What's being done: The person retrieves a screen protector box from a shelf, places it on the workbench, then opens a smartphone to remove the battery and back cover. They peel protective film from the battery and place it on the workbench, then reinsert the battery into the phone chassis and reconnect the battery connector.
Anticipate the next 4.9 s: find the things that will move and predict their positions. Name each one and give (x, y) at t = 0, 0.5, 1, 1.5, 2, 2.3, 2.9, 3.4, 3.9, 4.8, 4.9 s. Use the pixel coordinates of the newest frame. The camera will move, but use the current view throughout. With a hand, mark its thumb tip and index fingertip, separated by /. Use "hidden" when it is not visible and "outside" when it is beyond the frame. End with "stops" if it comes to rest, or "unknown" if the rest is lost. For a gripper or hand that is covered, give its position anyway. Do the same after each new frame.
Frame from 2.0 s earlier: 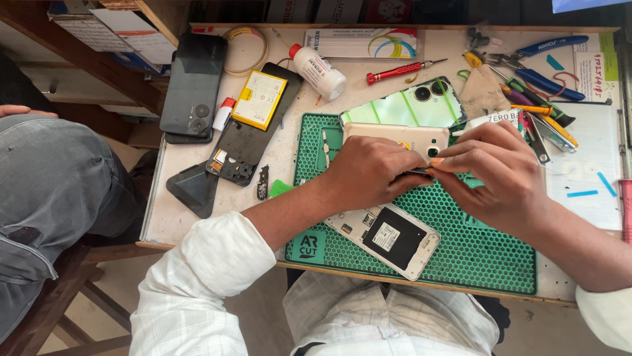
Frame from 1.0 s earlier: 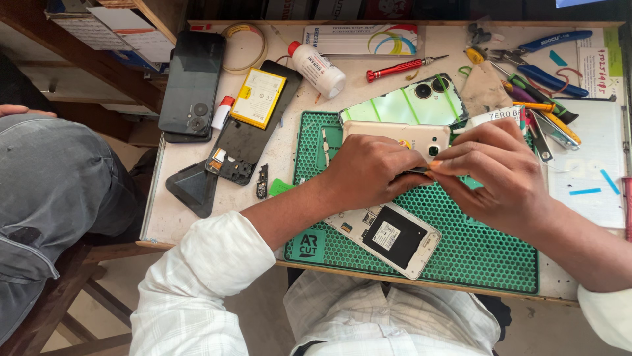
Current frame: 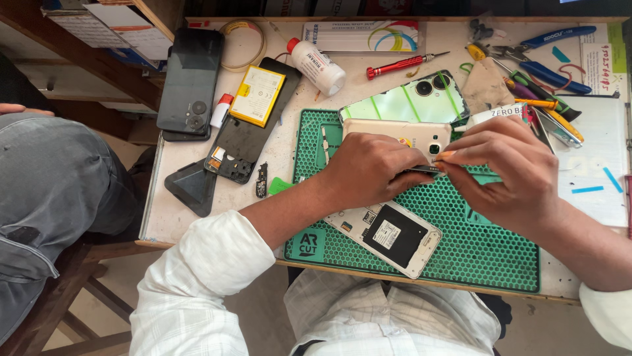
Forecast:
black Samsung battery: (417, 169) (419, 165) (414, 165) (407, 161) (402, 170) stops
left hand: (431, 186)/(420, 167) (428, 183)/(415, 168) (428, 183)/(417, 166) (408, 151)/(406, 137) (388, 163)/(389, 139) (343, 227)/(353, 177) (342, 244)/(340, 224) (344, 245)/(342, 223) (340, 249)/(343, 236) (331, 232)/(336, 209) (335, 235)/(337, 203)
right hand: (437, 164)/(451, 159) (463, 139)/(464, 130) (443, 155)/(454, 140) (448, 153)/(456, 142) (444, 150)/(450, 139) (435, 175)/(431, 163) (430, 196)/(427, 182) (432, 198)/(431, 183) (431, 198)/(432, 184) (418, 221)/(426, 186) (411, 247)/(414, 198)

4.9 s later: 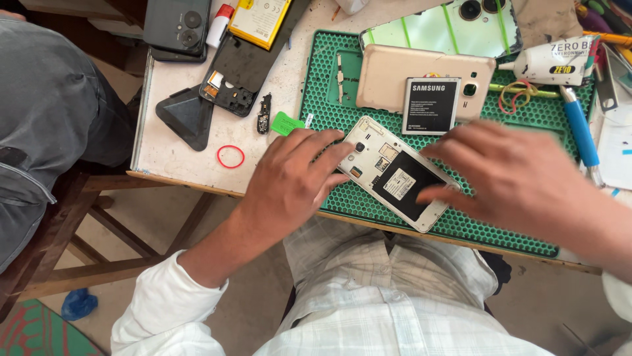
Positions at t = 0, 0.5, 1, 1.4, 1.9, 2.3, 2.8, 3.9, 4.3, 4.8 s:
white phone with open back: (397, 174) (399, 173) (425, 151) (426, 154) (427, 156) (426, 158) (449, 128) (422, 188) stops
left hand: (341, 181)/(348, 146) (362, 175)/(353, 125) (392, 156)/(392, 115) (391, 159)/(400, 133) (394, 158)/(397, 147) (395, 160)/(395, 152) (417, 165)/(413, 134) (383, 157)/(408, 143) (384, 164)/(410, 146) (387, 165)/(411, 145)
right hand: (423, 200)/(434, 147) (414, 229)/(418, 130) (434, 172)/(444, 131) (435, 173)/(460, 135) (433, 177)/(463, 140) (434, 177)/(456, 140) (449, 159)/(465, 92) (463, 161)/(461, 137) (463, 173)/(454, 148) (467, 172)/(454, 150)

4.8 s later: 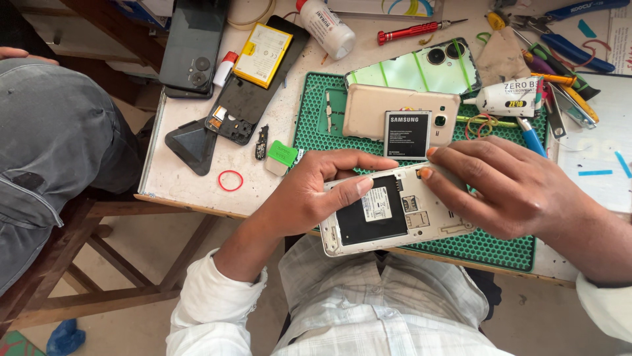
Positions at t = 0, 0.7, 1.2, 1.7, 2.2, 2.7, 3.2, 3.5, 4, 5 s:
white phone with open back: (398, 207) (399, 205) (414, 185) (392, 195) (392, 199) (393, 201) (391, 196) (386, 172) (385, 177) (385, 183)
left hand: (369, 185)/(391, 169) (364, 174)/(387, 165) (321, 234)/(377, 113) (413, 219)/(399, 152) (413, 227)/(400, 158) (414, 231)/(401, 160) (413, 220)/(398, 152) (407, 189)/(391, 130) (399, 189)/(394, 131) (389, 189)/(398, 136)
right hand: (442, 192)/(428, 172) (443, 189)/(436, 168) (451, 169)/(464, 155) (436, 199)/(457, 176) (444, 207)/(450, 189) (443, 212)/(449, 196) (440, 201)/(445, 184) (439, 170)/(438, 155) (436, 179)/(437, 162) (432, 187)/(433, 171)

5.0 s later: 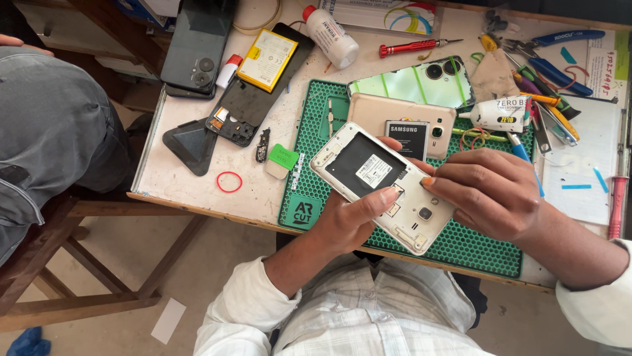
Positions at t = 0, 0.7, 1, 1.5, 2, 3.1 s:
white phone with open back: (384, 189) (384, 192) (384, 192) (382, 194) (374, 186) (367, 183)
left hand: (389, 194)/(397, 144) (386, 191)/(401, 150) (380, 180)/(401, 151) (379, 177)/(403, 154) (350, 155)/(398, 144) (326, 156)/(387, 142)
right hand: (429, 195)/(430, 179) (430, 201)/(426, 187) (428, 204)/(425, 192) (428, 212)/(422, 202) (419, 232)/(414, 197) (414, 234)/(405, 194)

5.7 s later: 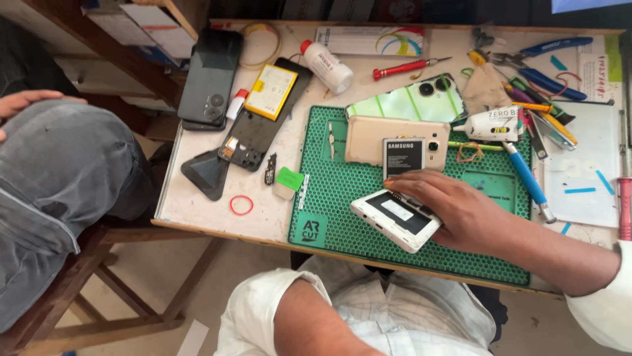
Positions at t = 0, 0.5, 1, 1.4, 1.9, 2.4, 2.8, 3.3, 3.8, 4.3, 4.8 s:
white phone with open back: (400, 217) (400, 218) (401, 221) (406, 245) (395, 241) (390, 248) (387, 246) (399, 244) (404, 243) (401, 246) (409, 253)
small metal blade: hidden hidden hidden hidden hidden hidden hidden (415, 211) (414, 210) (412, 219) (393, 232)
right hand: (430, 227)/(392, 180) (421, 232)/(392, 183) (416, 234)/(391, 184) (412, 244)/(390, 200) (436, 197)/(410, 174) (432, 201)/(450, 181) (439, 190)/(438, 177) (426, 220)/(419, 204) (432, 209)/(424, 201) (427, 224)/(423, 210) (409, 236)/(404, 224)

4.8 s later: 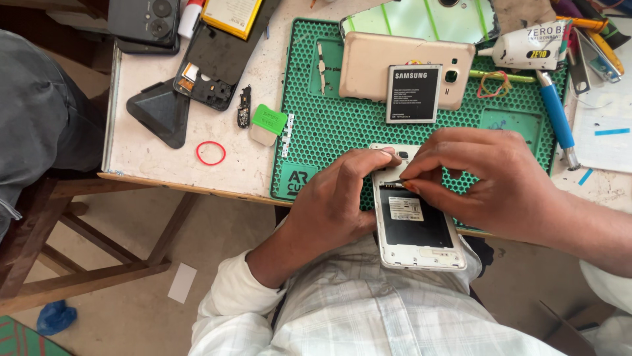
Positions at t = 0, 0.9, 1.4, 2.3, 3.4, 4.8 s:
left hand: (404, 207)/(382, 158) (395, 200)/(390, 149) (392, 191)/(398, 134) (387, 192)/(397, 131) stops
right hand: (414, 188)/(409, 174) (409, 196)/(408, 183) (402, 186)/(402, 170) (401, 185)/(388, 166) (399, 184)/(399, 171) (399, 175)/(400, 164)

